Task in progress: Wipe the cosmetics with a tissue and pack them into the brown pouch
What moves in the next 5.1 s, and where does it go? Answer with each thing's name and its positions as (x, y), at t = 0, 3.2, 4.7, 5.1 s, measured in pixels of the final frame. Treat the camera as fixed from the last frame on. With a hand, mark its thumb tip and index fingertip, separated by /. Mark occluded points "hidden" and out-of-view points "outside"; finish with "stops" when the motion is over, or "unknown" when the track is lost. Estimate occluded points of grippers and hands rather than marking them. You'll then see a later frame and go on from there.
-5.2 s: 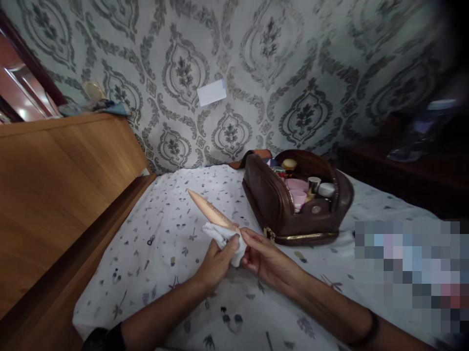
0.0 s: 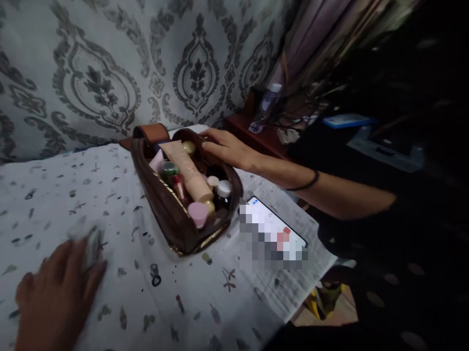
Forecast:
crumpled white tissue: (88, 241) hidden (49, 297) (49, 297)
brown leather pouch: (187, 191) (192, 201) (196, 203) (194, 204)
left hand: (97, 259)/(83, 232) (171, 149)/(186, 136) (173, 163)/(151, 132) (165, 160)/(166, 141)
right hand: (200, 144)/(194, 140) (191, 154)/(184, 147) (195, 156)/(179, 133) (192, 176)/(181, 155)

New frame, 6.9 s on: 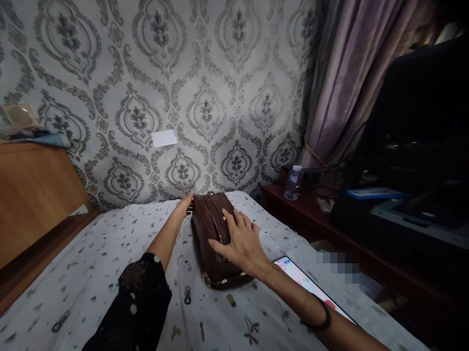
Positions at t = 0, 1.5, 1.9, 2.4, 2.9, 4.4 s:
left hand: (198, 195)/(196, 197) (206, 183)/(204, 184) (216, 189)/(214, 189) (216, 185)/(214, 185) (211, 185)/(210, 185) (218, 181)/(214, 179)

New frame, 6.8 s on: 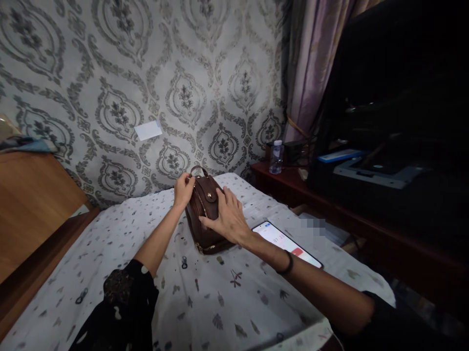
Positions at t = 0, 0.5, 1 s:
left hand: (194, 177)/(195, 180) (209, 173)/(204, 174) (210, 173)/(207, 177)

